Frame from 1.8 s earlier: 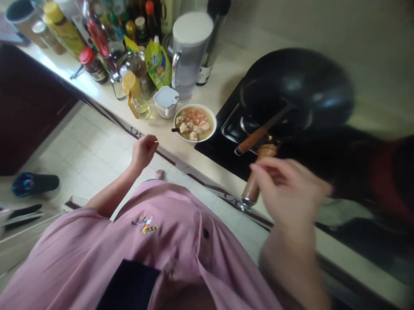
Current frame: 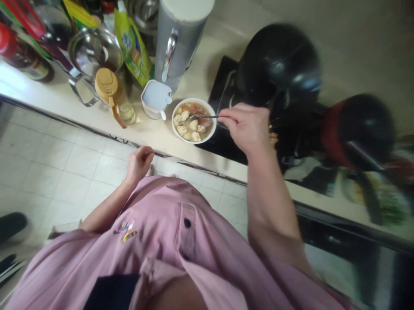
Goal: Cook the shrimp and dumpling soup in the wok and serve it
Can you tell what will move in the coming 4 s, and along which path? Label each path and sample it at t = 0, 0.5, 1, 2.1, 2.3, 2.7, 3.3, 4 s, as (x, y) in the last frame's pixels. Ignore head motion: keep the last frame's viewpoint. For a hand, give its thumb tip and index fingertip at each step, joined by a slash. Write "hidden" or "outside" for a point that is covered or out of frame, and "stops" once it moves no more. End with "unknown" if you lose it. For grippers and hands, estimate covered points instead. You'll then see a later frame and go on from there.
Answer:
metal spoon with black handle: (206, 117) (201, 114) (222, 115) (216, 108) (218, 115) (213, 131) (215, 132) (218, 133)
left hand: (152, 154)/(153, 154) (153, 154)/(154, 154) (152, 153)/(152, 153) (149, 152)/(150, 152) (149, 151)/(150, 151) (151, 151)/(150, 150) (152, 152)/(152, 152) (290, 180)/(274, 174)
right hand: (218, 116)/(213, 120) (219, 119)/(215, 123) (238, 121)/(232, 125) (225, 121)/(218, 124) (225, 126)/(219, 130) (221, 135)/(217, 135) unknown

